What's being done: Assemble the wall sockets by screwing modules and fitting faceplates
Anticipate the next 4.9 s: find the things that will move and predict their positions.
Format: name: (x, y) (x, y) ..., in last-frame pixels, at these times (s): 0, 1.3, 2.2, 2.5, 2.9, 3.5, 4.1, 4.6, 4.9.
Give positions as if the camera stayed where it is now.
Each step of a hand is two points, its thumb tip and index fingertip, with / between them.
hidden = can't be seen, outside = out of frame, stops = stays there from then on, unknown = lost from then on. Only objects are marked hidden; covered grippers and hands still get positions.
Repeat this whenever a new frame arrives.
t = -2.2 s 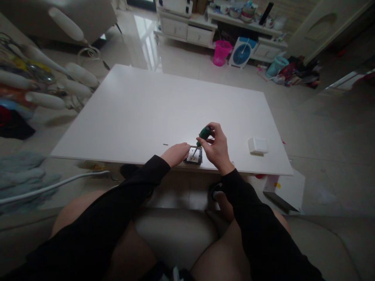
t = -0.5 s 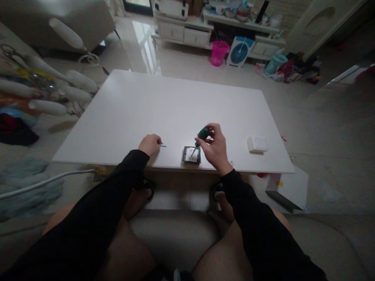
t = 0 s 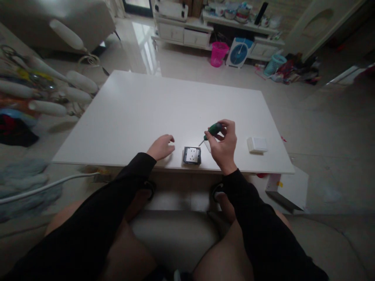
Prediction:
green-handled screwdriver: (211, 132) (216, 130) (219, 130) (208, 141) (203, 146) (212, 142) (205, 146) (207, 145) (210, 144)
black-backed socket module: (192, 155) (188, 141) (191, 150) (192, 152) (192, 155) (202, 147) (195, 152) stops
left hand: (173, 147)/(175, 144) (181, 137)/(182, 143) (185, 144)/(189, 147) (188, 143)/(192, 146) (190, 145)/(194, 147) (180, 158)/(181, 159) (184, 162)/(181, 163) (167, 148)/(170, 144) (165, 150)/(166, 150)
right hand: (206, 133)/(216, 123) (211, 130)/(221, 118) (215, 128)/(224, 116) (196, 142)/(200, 139) (194, 151)/(198, 151) (205, 145)/(207, 147) (199, 150)/(200, 149) (202, 147)/(203, 148) (205, 146)/(206, 147)

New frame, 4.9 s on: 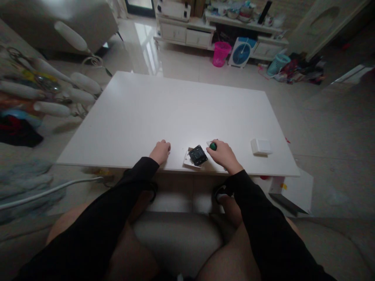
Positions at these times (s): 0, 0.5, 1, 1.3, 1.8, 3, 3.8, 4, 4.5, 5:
green-handled screwdriver: (214, 147) (227, 142) (221, 147) (218, 148) (216, 151) (206, 150) (209, 147) (208, 146) (208, 147) (213, 149)
black-backed socket module: (198, 155) (198, 155) (198, 155) (198, 155) (198, 155) (193, 148) (183, 140) (170, 134) (138, 120) (105, 107)
white socket back box: (192, 159) (192, 159) (192, 159) (193, 164) (192, 162) (190, 156) (180, 147) (169, 140) (139, 126) (108, 112)
white faceplate frame: (212, 144) (212, 144) (212, 144) (212, 144) (212, 146) (189, 150) (180, 141) (169, 134) (135, 120) (104, 107)
left hand: (168, 152)/(170, 152) (169, 155)/(172, 155) (187, 153)/(189, 151) (190, 161)/(194, 159) (184, 161)/(188, 159) (194, 164)/(188, 144) (186, 154)/(174, 134) (175, 148)/(160, 131) unknown
right hand: (209, 148)/(210, 149) (222, 144)/(224, 146) (218, 150)/(219, 149) (216, 151)/(217, 151) (213, 154)/(215, 150) (199, 151)/(201, 154) (203, 147)/(204, 145) (202, 148)/(202, 146) (202, 147)/(203, 147) (207, 149)/(208, 149)

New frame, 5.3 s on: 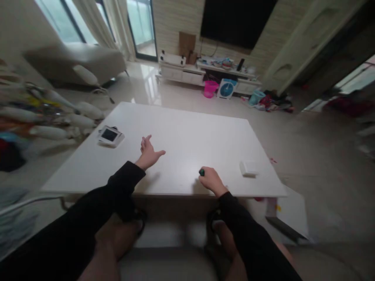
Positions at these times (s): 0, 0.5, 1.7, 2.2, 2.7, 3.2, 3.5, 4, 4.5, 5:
green-handled screwdriver: (202, 173) (251, 170) (203, 179) (209, 178) (200, 183) (199, 182) (210, 179) (217, 179) (214, 167) (207, 165)
white wall switch unit: (249, 168) (249, 168) (191, 167) (189, 171) (185, 170) (182, 166) (171, 159) (178, 176) stops
white faceplate frame: hidden hidden hidden hidden (182, 175) (180, 177) (196, 172) (208, 172) (204, 174) (204, 174)
left hand: (166, 153)/(152, 137) (183, 169)/(179, 158) (193, 175)/(186, 163) (184, 180)/(189, 171) (188, 179)/(183, 167) (181, 168)/(176, 163) (170, 155)/(165, 157) (178, 168)/(176, 171) (179, 188)/(175, 170) (182, 185)/(184, 171)
right hand: (205, 177)/(202, 176) (244, 169)/(254, 167) (190, 178)/(202, 163) (194, 176)/(200, 169) (189, 179)/(194, 181) (189, 183)/(191, 184) (205, 180)/(205, 181) (215, 179)/(212, 179) (210, 168)/(209, 166) (208, 160)/(213, 160)

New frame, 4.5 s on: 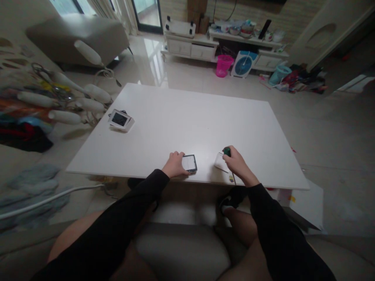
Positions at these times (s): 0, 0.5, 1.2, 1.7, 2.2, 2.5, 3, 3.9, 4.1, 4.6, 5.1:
green-handled screwdriver: (229, 155) (223, 153) (215, 154) (218, 156) (219, 155) (218, 152) (217, 160) (216, 153) (218, 155) (217, 160) (218, 158)
left hand: (190, 175)/(185, 157) (193, 172)/(194, 158) stops
right hand: (223, 156)/(223, 153) (225, 147)/(230, 147) (216, 149)/(221, 149) (223, 148)/(227, 152) (223, 147)/(227, 152) (220, 146)/(225, 149) (223, 148)/(225, 157) (216, 147)/(221, 147) (223, 147)/(226, 150) (223, 150)/(225, 156) (223, 149)/(226, 156)

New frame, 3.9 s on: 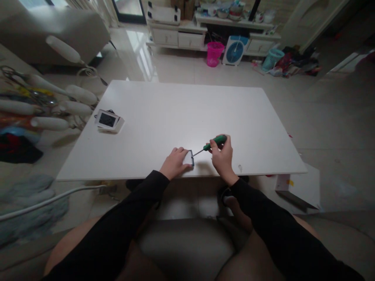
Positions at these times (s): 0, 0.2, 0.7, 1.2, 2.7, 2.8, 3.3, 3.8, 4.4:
green-handled screwdriver: (211, 145) (214, 147) (214, 152) (215, 151) (223, 145) (225, 146) (228, 152) (216, 154) (216, 154)
white wall switch unit: (187, 158) (187, 160) (187, 159) (188, 159) (184, 168) stops
white switch rocker cover: hidden hidden hidden hidden (184, 145) (184, 146) (194, 154) (195, 157) (197, 158)
left hand: (191, 165)/(189, 154) (190, 165)/(189, 155) (191, 165)/(189, 155) (191, 165)/(190, 155) (181, 140)/(188, 141) (178, 140)/(190, 141) (195, 151)/(200, 152) (201, 156)/(199, 155) (199, 157)/(199, 155)
right hand: (211, 139)/(217, 139) (219, 139)/(222, 142) (219, 142)/(221, 148) (219, 141)/(223, 148) (232, 134)/(234, 138) (233, 134)/(235, 138) (223, 140)/(228, 139) (202, 156)/(207, 153) (205, 157)/(207, 153)

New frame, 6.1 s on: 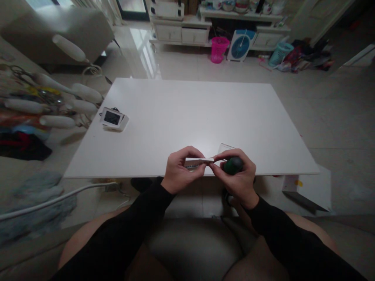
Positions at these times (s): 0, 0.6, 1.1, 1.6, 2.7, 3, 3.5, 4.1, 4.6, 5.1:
green-handled screwdriver: (232, 166) (233, 169) (235, 169) (233, 165) (233, 190) (233, 190) (232, 189) (232, 192) (231, 190) (231, 188)
white switch rocker cover: (199, 161) (197, 160) (197, 160) (196, 160) (204, 174) (205, 174) (205, 173) (202, 177) (198, 180) (197, 180)
left hand: (206, 163)/(204, 161) (204, 164)/(201, 160) (204, 163)/(200, 159) (208, 164)/(200, 159) (206, 183)/(208, 177) (205, 182)/(209, 179) (205, 183)/(207, 179) (206, 185)/(207, 181) (205, 185)/(205, 179) (205, 185)/(208, 174)
right hand: (210, 163)/(217, 160) (209, 165)/(219, 160) (209, 166)/(224, 157) (208, 162)/(223, 153) (213, 178)/(218, 180) (212, 178)/(217, 183) (212, 177)/(219, 182) (214, 181)/(217, 184) (211, 178)/(218, 185) (213, 178)/(218, 182)

